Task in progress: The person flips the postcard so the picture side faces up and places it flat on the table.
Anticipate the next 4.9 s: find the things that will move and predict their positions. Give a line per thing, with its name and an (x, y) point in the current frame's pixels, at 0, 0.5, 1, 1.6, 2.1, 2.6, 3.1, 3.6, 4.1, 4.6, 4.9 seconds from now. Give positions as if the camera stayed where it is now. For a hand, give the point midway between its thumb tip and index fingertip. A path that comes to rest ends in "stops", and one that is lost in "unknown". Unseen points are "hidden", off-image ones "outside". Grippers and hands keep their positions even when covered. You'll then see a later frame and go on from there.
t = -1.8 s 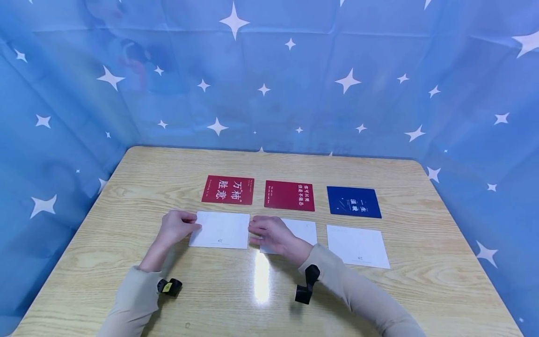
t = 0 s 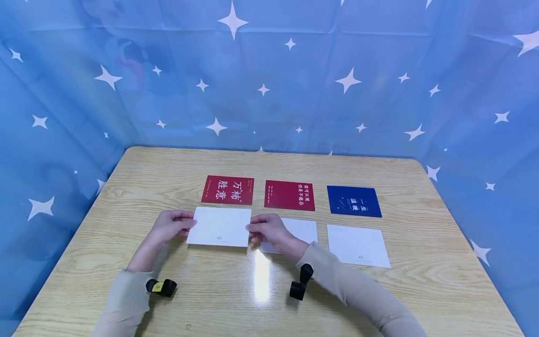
right hand: (253, 227) (254, 225) (254, 224) (254, 224) (254, 226) (253, 231) (252, 229) (251, 233) (254, 243) (252, 238) (268, 227)

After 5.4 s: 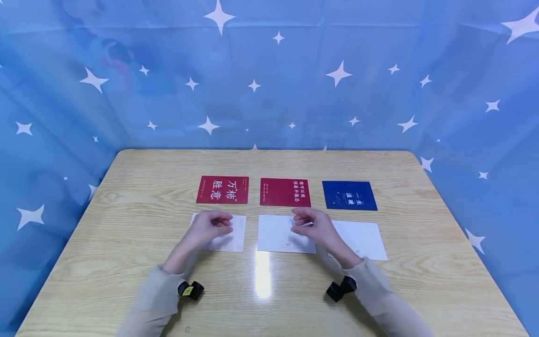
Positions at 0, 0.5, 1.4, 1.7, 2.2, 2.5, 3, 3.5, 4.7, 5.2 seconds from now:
left hand: (238, 225) (258, 226) (266, 229) (268, 230) (266, 227) (264, 224) (264, 225) (265, 224) (264, 220) (269, 223)
right hand: (299, 221) (317, 229) stops

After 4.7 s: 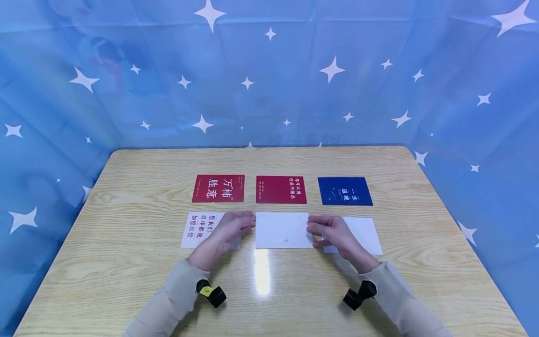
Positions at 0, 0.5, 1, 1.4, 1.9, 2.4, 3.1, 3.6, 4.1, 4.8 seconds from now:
white postcard with four lines of text: (283, 229) (284, 229) (283, 229) (283, 226) (284, 225) (283, 223) stops

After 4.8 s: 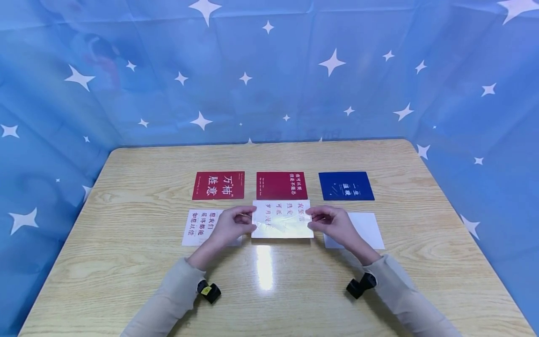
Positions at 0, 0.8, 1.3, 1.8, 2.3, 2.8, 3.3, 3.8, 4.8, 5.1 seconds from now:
left hand: (262, 219) (263, 222) (265, 228) (260, 233) (279, 223) (317, 221) (333, 225) (335, 230) stops
right hand: (315, 219) (314, 224) (313, 228) (314, 233) (331, 218) (354, 218) (377, 222) (385, 230) (390, 228) (393, 228)

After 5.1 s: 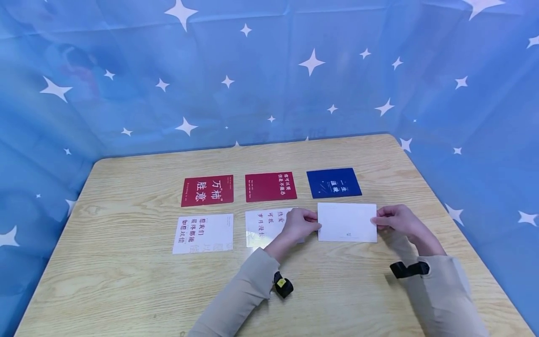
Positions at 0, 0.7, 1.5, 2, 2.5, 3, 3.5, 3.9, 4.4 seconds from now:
white postcard with dense text: (347, 222) (346, 216) (348, 213) (353, 211) (351, 215) (348, 219) stops
right hand: (380, 222) (378, 214) (383, 211) (386, 211) (385, 213) (380, 217) stops

